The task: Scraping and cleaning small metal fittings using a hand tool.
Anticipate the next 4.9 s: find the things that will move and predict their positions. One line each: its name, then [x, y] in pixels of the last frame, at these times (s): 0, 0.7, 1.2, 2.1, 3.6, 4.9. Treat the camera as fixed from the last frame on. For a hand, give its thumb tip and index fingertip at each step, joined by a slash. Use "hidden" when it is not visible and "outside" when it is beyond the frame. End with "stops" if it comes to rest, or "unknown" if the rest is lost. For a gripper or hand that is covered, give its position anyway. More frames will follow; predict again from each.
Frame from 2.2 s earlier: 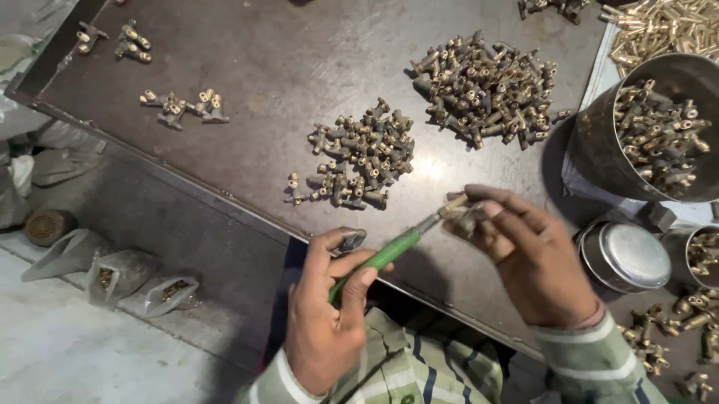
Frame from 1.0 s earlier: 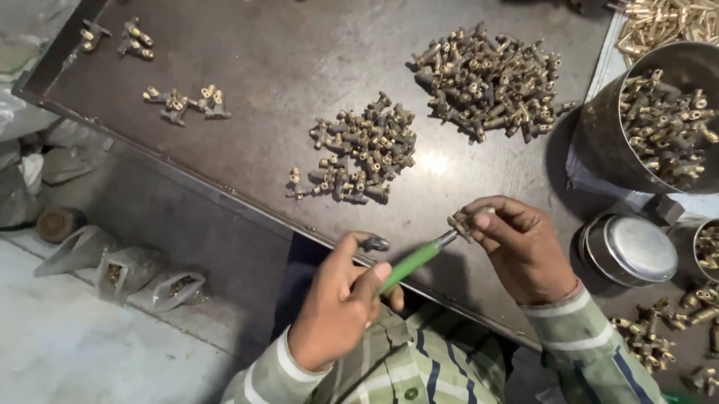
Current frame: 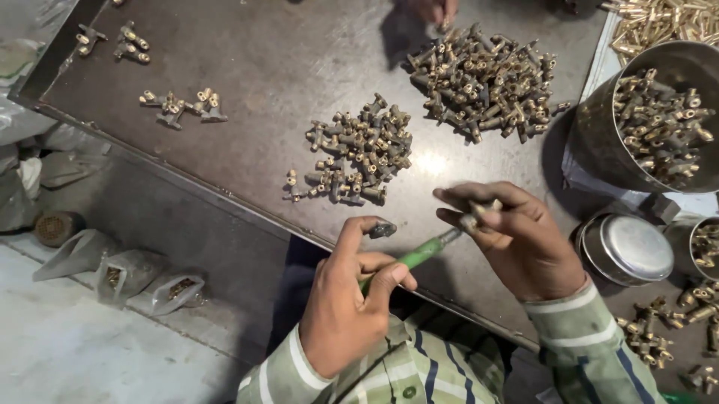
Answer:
green-handled hand tool: [407, 263] [413, 279] [396, 273] [377, 254] [372, 260] [433, 282]
small brass valve fitting: [479, 217] [540, 188] [476, 238] hidden hidden hidden
left hand: [398, 263]/[382, 226] [392, 277]/[401, 251] [390, 282]/[380, 242] [372, 275]/[353, 228] [378, 292]/[386, 251] [406, 286]/[405, 238]
right hand: [485, 207]/[472, 193] [581, 186]/[558, 181] [526, 235]/[489, 230] [643, 170]/[637, 165] [418, 240]/[409, 218] [450, 255]/[431, 246]

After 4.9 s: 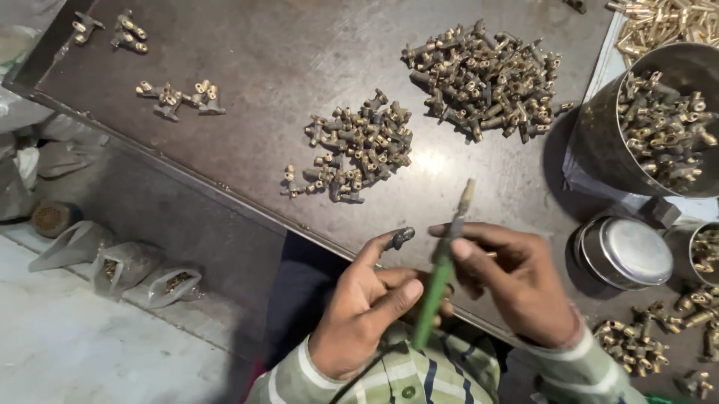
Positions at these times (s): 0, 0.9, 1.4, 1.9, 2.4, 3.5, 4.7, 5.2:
green-handled hand tool: [439, 281] [514, 333] [429, 253] [418, 246] [399, 262] [412, 261] [403, 253] [409, 272]
small brass valve fitting: hidden [505, 284] [480, 230] [481, 214] [468, 234] [482, 220] [471, 229] [476, 232]
left hand: [412, 284]/[413, 234] [405, 276]/[433, 229] [444, 293]/[419, 227] [394, 266]/[392, 242] [372, 270]/[374, 239] [404, 277]/[397, 238] [388, 262]/[385, 243] [398, 273]/[392, 247]
right hand: [458, 253]/[438, 244] [478, 288]/[458, 256] [447, 230]/[450, 218] [513, 201]/[488, 184] [483, 223]/[468, 196] [500, 216]/[485, 211] [491, 224]/[475, 216] [500, 227]/[485, 217]

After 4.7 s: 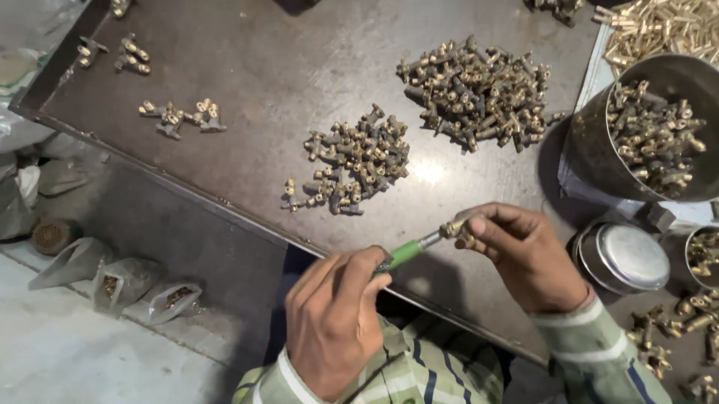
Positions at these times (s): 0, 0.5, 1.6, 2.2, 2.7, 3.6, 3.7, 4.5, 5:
green-handled hand tool: [393, 258] [401, 276] [387, 266] [368, 271] [322, 275] [375, 276] [354, 299] [402, 279] [503, 307]
small brass valve fitting: hidden hidden hidden hidden [377, 173] [411, 241] hidden hidden hidden
left hand: [379, 267]/[374, 249] [390, 278]/[383, 252] [385, 273]/[361, 238] [367, 278]/[342, 244] [324, 282]/[297, 253] [359, 284]/[354, 254] [350, 301]/[339, 273] [395, 276]/[374, 233] [405, 285]/[394, 222]
right hand: [482, 226]/[466, 218] [491, 229]/[476, 219] [472, 241]/[463, 226] [538, 180]/[534, 169] [385, 186]/[379, 179] [414, 242]/[411, 234] [395, 262]/[392, 254] [485, 212]/[462, 201] [483, 254]/[463, 227]

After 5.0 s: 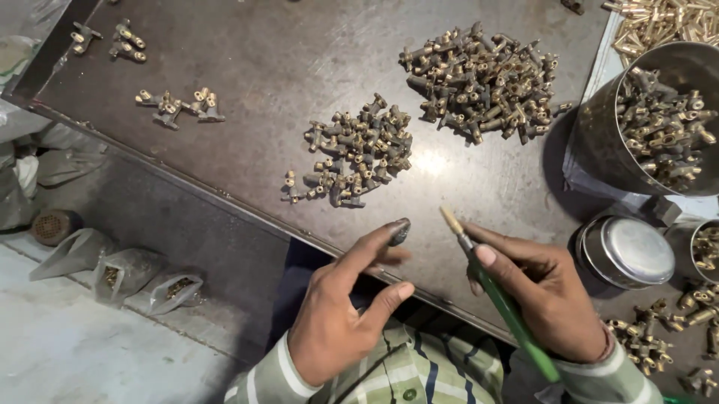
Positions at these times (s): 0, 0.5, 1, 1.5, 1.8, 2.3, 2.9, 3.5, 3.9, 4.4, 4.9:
green-handled hand tool: [506, 309] [514, 318] [492, 298] [383, 259] [406, 249] [391, 271] [405, 260] [408, 267] [392, 261] [383, 246] [381, 265]
small brass valve fitting: hidden hidden hidden [485, 202] [465, 219] [473, 231] [470, 220] [484, 212] [475, 214] [451, 218] [450, 231]
left hand: [406, 286]/[395, 221] [384, 277]/[427, 230] [424, 285]/[418, 222] [372, 269]/[360, 239] [380, 279]/[400, 244] [375, 276]/[364, 239] [406, 266]/[391, 236] [400, 272]/[393, 239] [387, 265]/[376, 226] [366, 262]/[364, 238] [376, 270]/[366, 246]
right hand: [486, 254]/[466, 226] [490, 264]/[457, 245] [483, 250]/[452, 240] [518, 194]/[490, 186] [484, 214]/[463, 199] [483, 235]/[475, 215] [492, 213]/[478, 202] [500, 211]/[488, 201] [499, 216]/[482, 194] [482, 198]/[458, 202] [469, 229]/[455, 211]

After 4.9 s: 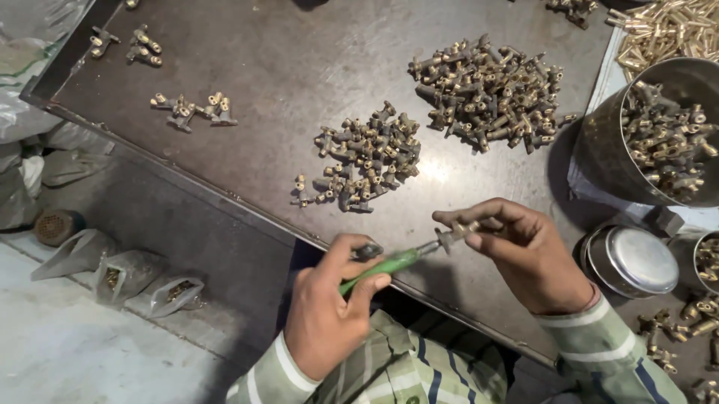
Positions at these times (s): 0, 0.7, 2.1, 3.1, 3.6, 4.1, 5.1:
green-handled hand tool: [386, 267] [388, 282] [379, 276] [352, 270] [322, 263] [378, 262] [376, 280]
small brass valve fitting: [454, 236] [462, 248] [451, 247] hidden hidden hidden hidden
small brass valve fitting: hidden hidden hidden hidden [379, 204] [422, 228] [463, 221]
left hand: [382, 272]/[372, 249] [389, 288]/[371, 254] [375, 280]/[356, 249] [349, 278]/[328, 249] [319, 269]/[297, 246] [375, 281]/[370, 246] [371, 283]/[359, 249]
right hand: [472, 234]/[458, 217] [476, 247]/[462, 222] [464, 252]/[453, 237] [410, 203]/[408, 192] [391, 216]/[390, 204] [425, 246]/[426, 236] [451, 207]/[438, 189]

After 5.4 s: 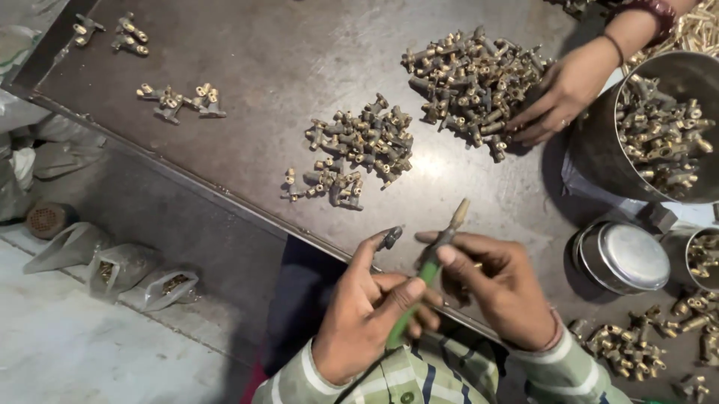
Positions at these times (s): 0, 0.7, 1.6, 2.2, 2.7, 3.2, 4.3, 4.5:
green-handled hand tool: [420, 287] [514, 335] [383, 245] [398, 260] [395, 258] [404, 264] [394, 262] [419, 258]
small brass valve fitting: [467, 276] hidden [450, 236] [474, 226] [473, 220] [469, 228] [501, 201] hidden
left hand: [411, 280]/[398, 236] [398, 287]/[420, 235] [374, 255]/[366, 227] [380, 269]/[372, 236] [385, 271]/[373, 232] [395, 264]/[387, 236] [385, 271]/[364, 233] [402, 268]/[384, 223]
right hand: [445, 257]/[422, 241] [475, 277]/[451, 258] [465, 216]/[444, 208] [488, 224]/[467, 192] [494, 218]/[487, 199] [491, 222]/[477, 213] [518, 199]/[495, 186] [459, 242]/[436, 249]

